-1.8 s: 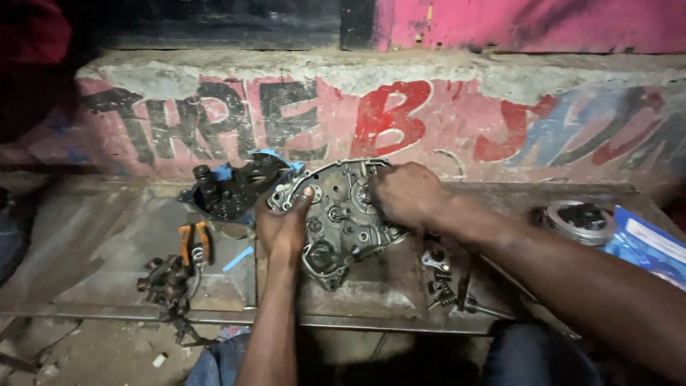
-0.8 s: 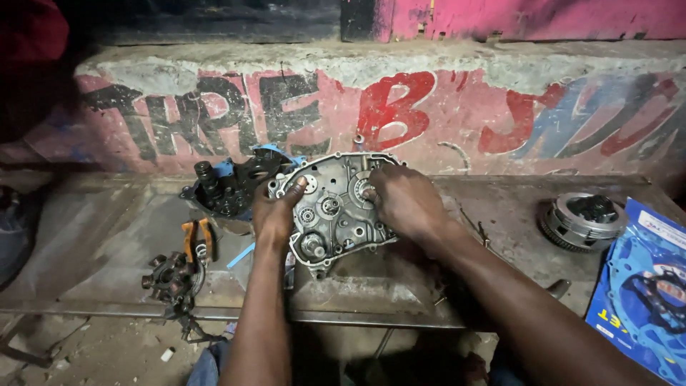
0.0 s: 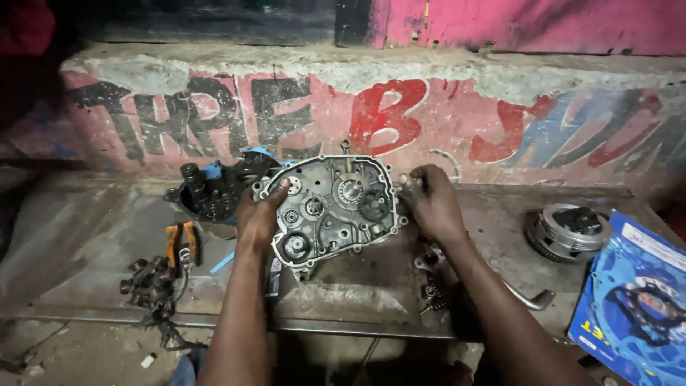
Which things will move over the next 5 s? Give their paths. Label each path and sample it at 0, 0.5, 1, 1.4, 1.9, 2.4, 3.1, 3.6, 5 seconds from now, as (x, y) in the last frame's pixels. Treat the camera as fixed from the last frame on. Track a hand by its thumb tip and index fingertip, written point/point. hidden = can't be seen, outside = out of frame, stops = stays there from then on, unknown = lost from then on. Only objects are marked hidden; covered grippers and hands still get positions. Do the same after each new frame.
left hand: (293, 180)/(273, 186) (291, 182)/(267, 189) (276, 173)/(258, 180) (283, 181)/(274, 173) (292, 185)/(299, 188) (288, 186)/(296, 189) (287, 188)/(296, 191) (288, 189)/(297, 191) (289, 189)/(301, 193)
right hand: (399, 177)/(406, 175) (390, 190)/(388, 199) (399, 194)/(399, 200) (410, 186)/(409, 158) (396, 219)/(394, 223) (413, 184)/(404, 202) (437, 177)/(413, 201) (426, 187)/(418, 186) (418, 186)/(415, 174)

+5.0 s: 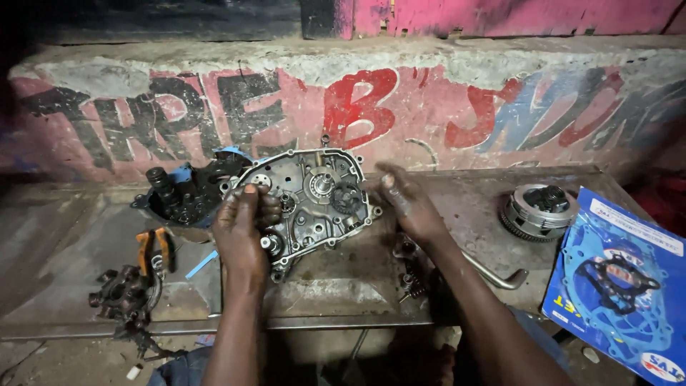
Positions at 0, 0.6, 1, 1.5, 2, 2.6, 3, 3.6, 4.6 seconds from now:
left hand: (251, 187)/(265, 190) (250, 188)/(264, 192) (251, 188)/(265, 192) (251, 187)/(264, 192) (251, 187)/(263, 191) (246, 186)/(259, 189) (234, 185)/(248, 190) (210, 198)/(206, 196) (254, 205)/(223, 205)
right hand: (383, 176)/(382, 164) (348, 226)/(356, 172) (352, 226)/(358, 174) (351, 219)/(358, 171) (345, 220)/(350, 179) (349, 224)/(356, 181) (350, 223)/(354, 187) (337, 225)/(368, 191) (358, 215)/(370, 182)

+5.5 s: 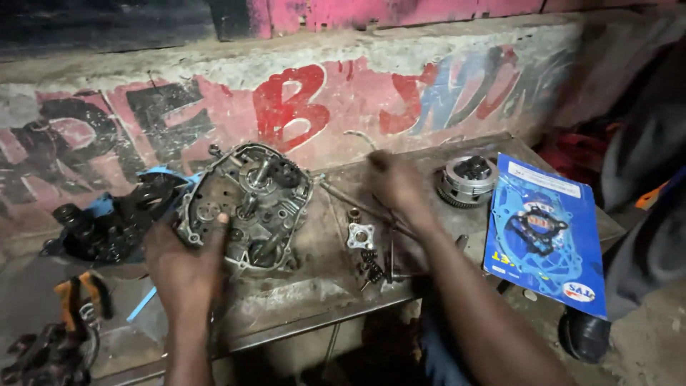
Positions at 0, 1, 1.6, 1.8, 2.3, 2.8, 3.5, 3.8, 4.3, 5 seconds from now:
small dark metal part: hidden hidden (341, 206) (345, 205) (306, 196) (296, 197) (290, 197) (311, 202) (339, 232) hidden
left hand: (220, 218)/(169, 218) (192, 208)/(170, 209) (332, 223)/(334, 191) (332, 241)/(330, 198) (310, 205)/(306, 185) (304, 205)/(297, 184) (296, 203)/(287, 184) (321, 215)/(309, 192) (362, 219)/(356, 211) (339, 263)/(344, 264)
right hand: (374, 173)/(373, 153) (466, 163)/(463, 159) (349, 203)/(345, 195) (336, 199)/(340, 194) (489, 165)/(503, 177) (479, 182)/(489, 177) (484, 181)/(503, 180) (474, 181)/(472, 178) (362, 210)/(359, 214) (488, 174)/(466, 165)

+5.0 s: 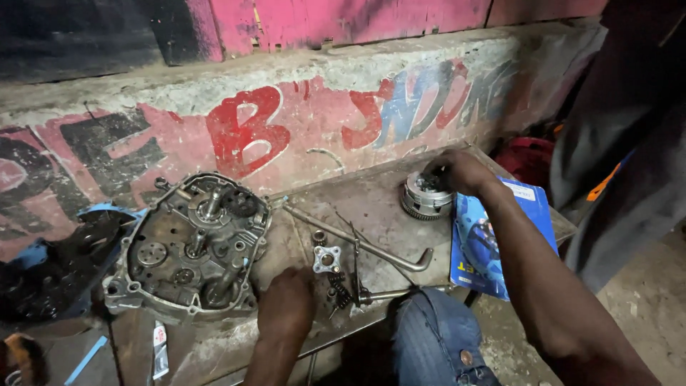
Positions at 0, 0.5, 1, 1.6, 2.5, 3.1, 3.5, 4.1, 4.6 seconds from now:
dark coiled ring spring: hidden hidden (453, 161) (363, 140) (290, 210) (228, 270) (226, 276) hidden hidden
left hand: (303, 289)/(310, 288) (302, 289)/(305, 286) (302, 285)/(307, 282) (300, 265)/(304, 264) (98, 300)/(77, 270) (193, 283)/(204, 260) (165, 288)/(178, 267) (137, 297)/(151, 277) (141, 297)/(141, 279)
right hand: (447, 182)/(426, 174) (442, 183)/(429, 170) (459, 163)/(453, 148) (377, 148)/(370, 135) (275, 234)/(265, 227) (239, 296)/(223, 254) (236, 309)/(211, 262) (214, 312)/(210, 284) (217, 323)/(219, 293)

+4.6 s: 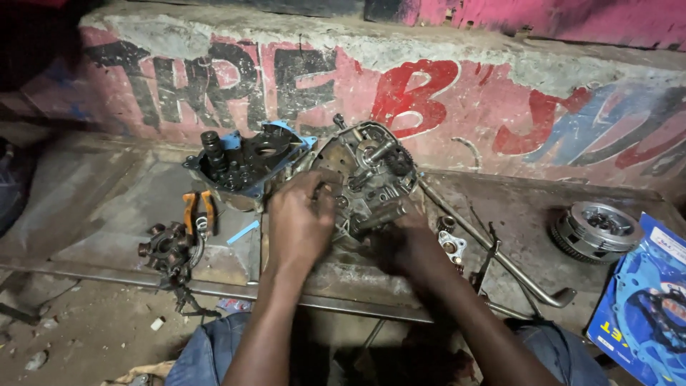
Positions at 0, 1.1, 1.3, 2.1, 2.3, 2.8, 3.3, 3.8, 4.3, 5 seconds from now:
grey engine crankcase with shafts: (352, 184) (358, 189) (367, 191) (375, 194) (376, 194) (372, 196) (375, 192) stops
dark coiled ring spring: hidden hidden hidden hidden hidden (449, 244) (446, 235) (448, 245) (445, 238) (446, 231)
left hand: (319, 203)/(321, 189) (340, 178)/(301, 181) (366, 180)/(331, 172) (381, 181)/(330, 169) (381, 183)/(332, 173) (381, 184)/(328, 173) (380, 190)/(330, 175) stops
right hand: (362, 252)/(367, 229) (374, 257)/(377, 247) (394, 256)/(393, 255) (400, 258)/(406, 258) (423, 245)/(436, 232) (452, 238)/(455, 239) (450, 228)/(452, 247) (446, 237)/(452, 243) (445, 231)/(448, 245) (450, 229)/(451, 251)

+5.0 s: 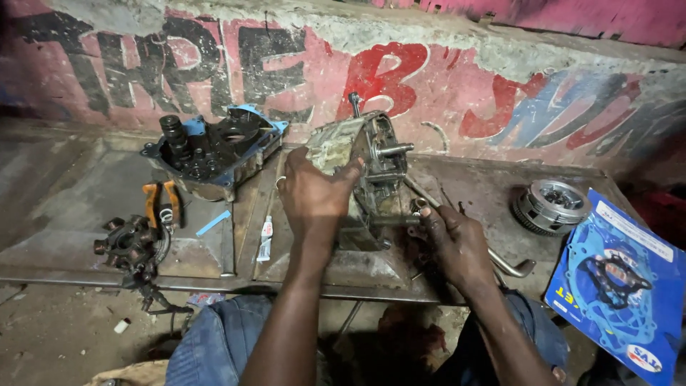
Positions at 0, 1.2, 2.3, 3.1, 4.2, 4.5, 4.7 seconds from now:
grey engine crankcase with shafts: (354, 176) (356, 178) (364, 177) (368, 175) (363, 178) (364, 176) (373, 179)
dark coiled ring spring: (424, 213) (437, 225) (444, 218) (468, 222) (430, 220) (420, 219) (420, 219)
left hand: (358, 177)/(312, 165) (362, 172)/(310, 158) (363, 167)/(311, 159) (358, 159)/(301, 155) (341, 163)/(309, 160) (339, 162)/(309, 160) (354, 172)/(325, 149)
right hand: (428, 211)/(430, 233) (429, 226)/(433, 231) (428, 226)/(432, 227) (471, 202)/(452, 203) (372, 206)/(370, 185) (400, 199)/(385, 184) (412, 204)/(411, 192)

